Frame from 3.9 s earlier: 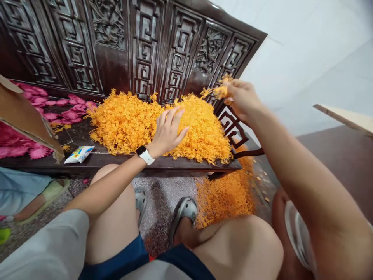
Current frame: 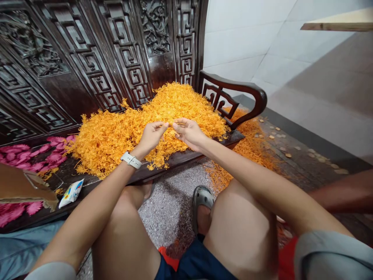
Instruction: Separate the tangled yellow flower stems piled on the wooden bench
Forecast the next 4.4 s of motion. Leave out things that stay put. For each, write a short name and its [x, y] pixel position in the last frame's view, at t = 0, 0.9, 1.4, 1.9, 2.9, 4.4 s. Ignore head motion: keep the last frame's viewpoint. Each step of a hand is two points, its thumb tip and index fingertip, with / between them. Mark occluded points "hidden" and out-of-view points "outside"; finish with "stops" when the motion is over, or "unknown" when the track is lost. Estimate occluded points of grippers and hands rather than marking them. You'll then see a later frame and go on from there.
yellow flower stem: [170, 129] [152, 127] [147, 125] [156, 129] [157, 136] [129, 111]
left hand: [172, 123]/[169, 131] [151, 116]/[151, 123] [144, 116]/[147, 124] [153, 127]/[153, 133] unknown
right hand: [170, 125]/[175, 122] [153, 155]/[156, 157] [171, 117]/[174, 110] [157, 136]/[161, 139] [158, 164]/[158, 168] [152, 183]/[153, 177]

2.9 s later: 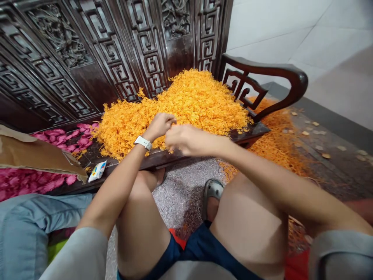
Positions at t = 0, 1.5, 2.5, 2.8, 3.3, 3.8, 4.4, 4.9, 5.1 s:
yellow flower stem: [174, 124] [147, 100] [178, 112] [183, 114] [176, 121] [161, 110] [167, 112] [184, 119] [183, 119]
right hand: [173, 151]/[174, 155] [169, 167]/[170, 162] [177, 109]/[178, 109] [184, 107]/[189, 108] [190, 106]/[196, 109] unknown

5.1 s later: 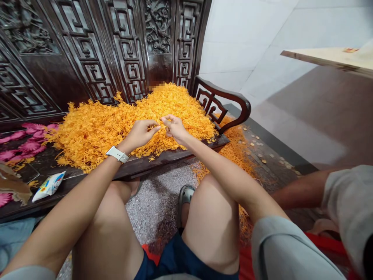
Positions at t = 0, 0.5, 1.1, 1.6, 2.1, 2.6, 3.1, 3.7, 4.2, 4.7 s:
yellow flower stem: [161, 126] [161, 122] [139, 115] hidden hidden hidden hidden hidden hidden hidden
yellow flower stem: hidden hidden hidden hidden [152, 119] [150, 125] [152, 138] [155, 138] [125, 118] [118, 108]
left hand: [161, 127]/[161, 129] [162, 123]/[160, 129] [141, 114]/[140, 116] [154, 133]/[151, 115] [147, 112]/[146, 123] [158, 124]/[153, 117] [160, 115]/[157, 122] [161, 113]/[152, 128] [122, 90]/[125, 110] [108, 83]/[116, 97]
right hand: [161, 116]/[164, 120] [165, 112]/[171, 117] [181, 151]/[183, 149] [155, 121]/[159, 119] [154, 121]/[159, 121] [151, 112]/[156, 117] [155, 109]/[156, 119] [157, 105]/[161, 124] [190, 100]/[195, 124] [166, 106]/[163, 115]

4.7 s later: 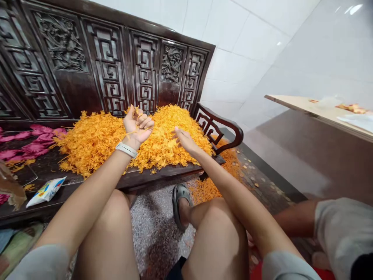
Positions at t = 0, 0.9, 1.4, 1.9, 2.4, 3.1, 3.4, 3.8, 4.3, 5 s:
yellow flower stem: [136, 124] [171, 137] [165, 141] [166, 142] [168, 142] [166, 147] [150, 133] [159, 135] [170, 140] hidden
left hand: [132, 104]/[138, 116] [173, 146]/[173, 137] [177, 133]/[172, 133] [175, 131]/[174, 130] [176, 131]/[172, 133] [167, 135]/[163, 137] [156, 124]/[154, 129] [165, 126]/[160, 136] [177, 141]/[164, 146] unknown
right hand: [175, 127]/[170, 133] [182, 142]/[180, 140] [193, 127]/[183, 135] [175, 131]/[177, 138] [176, 133]/[179, 138] [169, 147]/[177, 152] [170, 156]/[172, 165] [176, 134]/[177, 133] [173, 137]/[179, 142] [173, 173]/[183, 171]

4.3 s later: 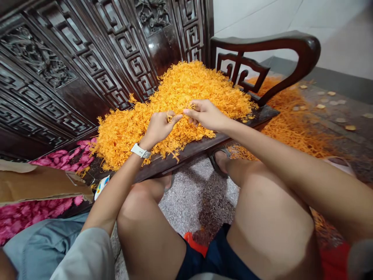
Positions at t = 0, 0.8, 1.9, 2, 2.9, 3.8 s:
yellow flower stem: [177, 117] hidden [157, 116] [158, 116] [162, 118] [164, 119]
right hand: [179, 111]/[189, 114] [182, 163]/[198, 156] [181, 129]/[181, 116] [178, 126]/[180, 112] [166, 135]/[176, 138] [175, 108]/[177, 117]

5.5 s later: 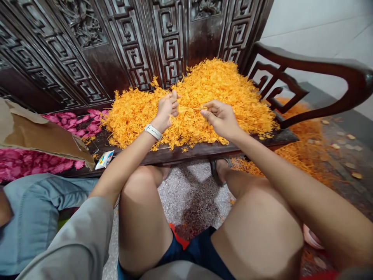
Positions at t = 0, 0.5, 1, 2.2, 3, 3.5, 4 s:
yellow flower stem: hidden hidden [159, 95] [199, 104] [202, 114] [195, 114] [188, 114]
left hand: [177, 84]/[178, 98] [163, 92]/[167, 100] [156, 86]/[160, 93] [198, 96]/[195, 103] [210, 114]/[207, 113] [201, 103]/[196, 109] [189, 103]/[185, 103]
right hand: [197, 111]/[202, 113] [185, 133]/[188, 136] [208, 105]/[215, 87] [202, 101]/[207, 106] [193, 119]/[207, 126] [193, 111]/[202, 121] [192, 118]/[195, 125]

